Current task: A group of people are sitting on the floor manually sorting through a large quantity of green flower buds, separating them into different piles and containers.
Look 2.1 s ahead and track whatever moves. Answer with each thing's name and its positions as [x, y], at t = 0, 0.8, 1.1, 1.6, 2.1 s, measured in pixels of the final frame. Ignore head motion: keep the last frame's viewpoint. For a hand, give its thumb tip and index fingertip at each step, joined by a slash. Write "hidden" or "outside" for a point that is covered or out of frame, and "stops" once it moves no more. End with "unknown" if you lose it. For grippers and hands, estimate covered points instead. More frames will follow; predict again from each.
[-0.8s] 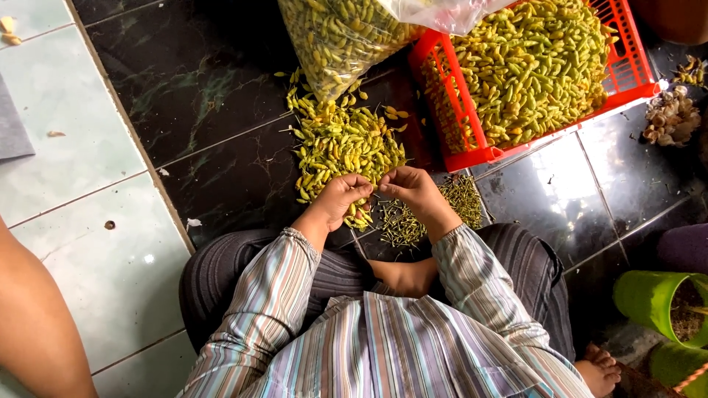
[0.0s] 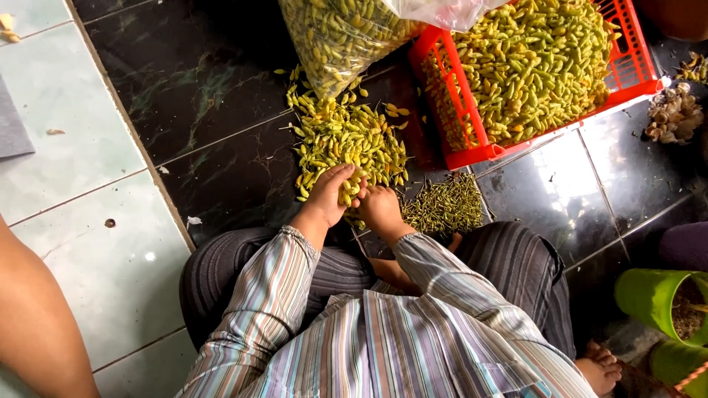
left hand: [355, 166]/[360, 170] [369, 193]/[368, 186] [369, 194]/[368, 192] [359, 173]/[356, 174] [360, 180]/[358, 180]
right hand: [358, 201]/[366, 199] [367, 181]/[370, 184] [384, 181]/[386, 179] [370, 199]/[370, 195] [370, 202]/[374, 196]

